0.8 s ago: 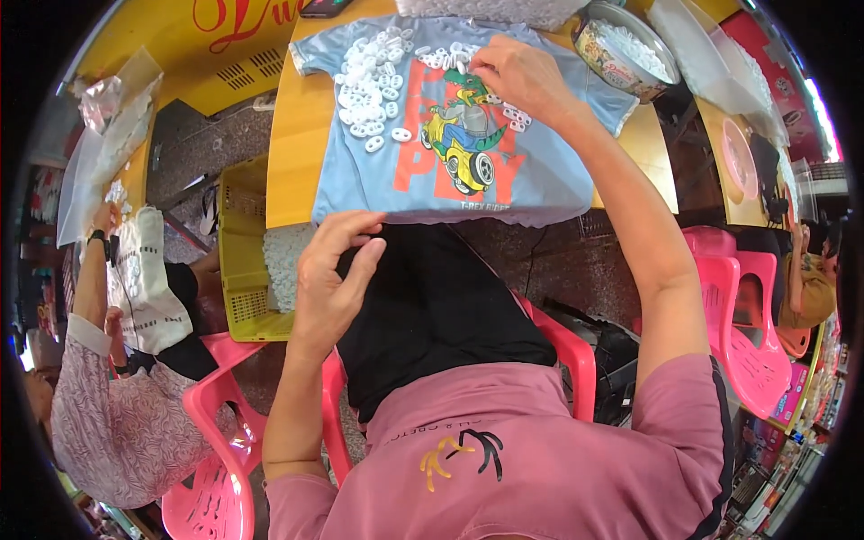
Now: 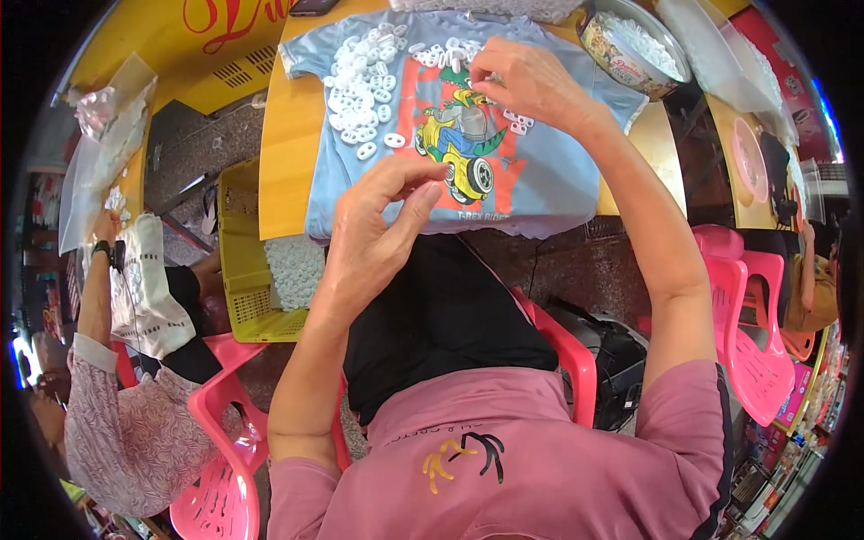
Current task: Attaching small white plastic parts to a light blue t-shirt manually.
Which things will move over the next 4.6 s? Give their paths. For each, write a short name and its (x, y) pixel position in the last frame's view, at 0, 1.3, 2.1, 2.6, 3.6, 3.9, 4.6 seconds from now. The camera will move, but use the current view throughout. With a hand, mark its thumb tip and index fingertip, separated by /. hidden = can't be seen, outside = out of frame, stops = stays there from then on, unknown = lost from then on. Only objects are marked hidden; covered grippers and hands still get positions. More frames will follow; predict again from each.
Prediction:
small white plastic part: hidden (463, 109) (465, 121) (465, 123) (470, 124) (472, 125) hidden
left hand: (434, 188)/(439, 171) (463, 116)/(460, 116) (456, 127)/(457, 122) (459, 124)/(459, 124) unknown
right hand: (483, 84)/(484, 74) (479, 111)/(471, 111) (478, 127)/(476, 125) (573, 95)/(576, 89) (557, 81)/(560, 74) (559, 81)/(566, 78) (568, 90)/(556, 76)

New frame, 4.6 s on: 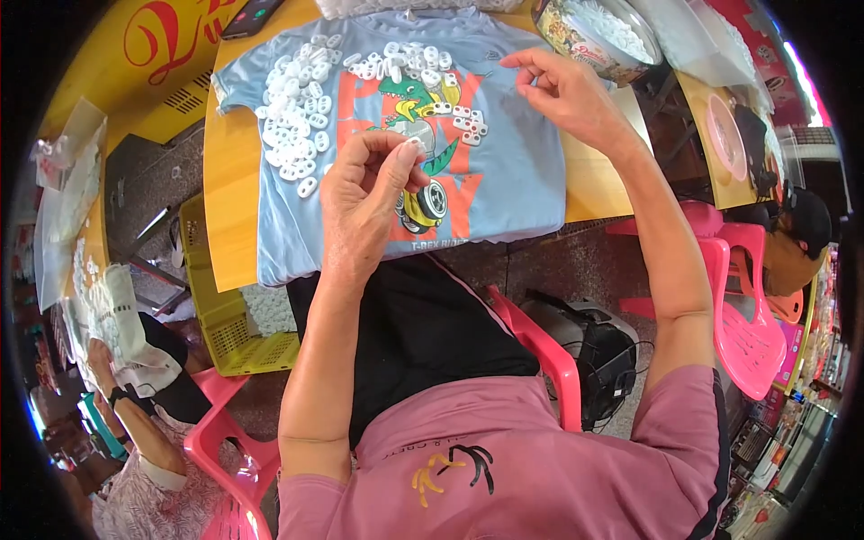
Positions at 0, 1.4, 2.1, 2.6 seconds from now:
right hand: (525, 86)/(511, 70) (516, 104)/(510, 95) (522, 102)/(514, 92) (512, 105)/(508, 96)

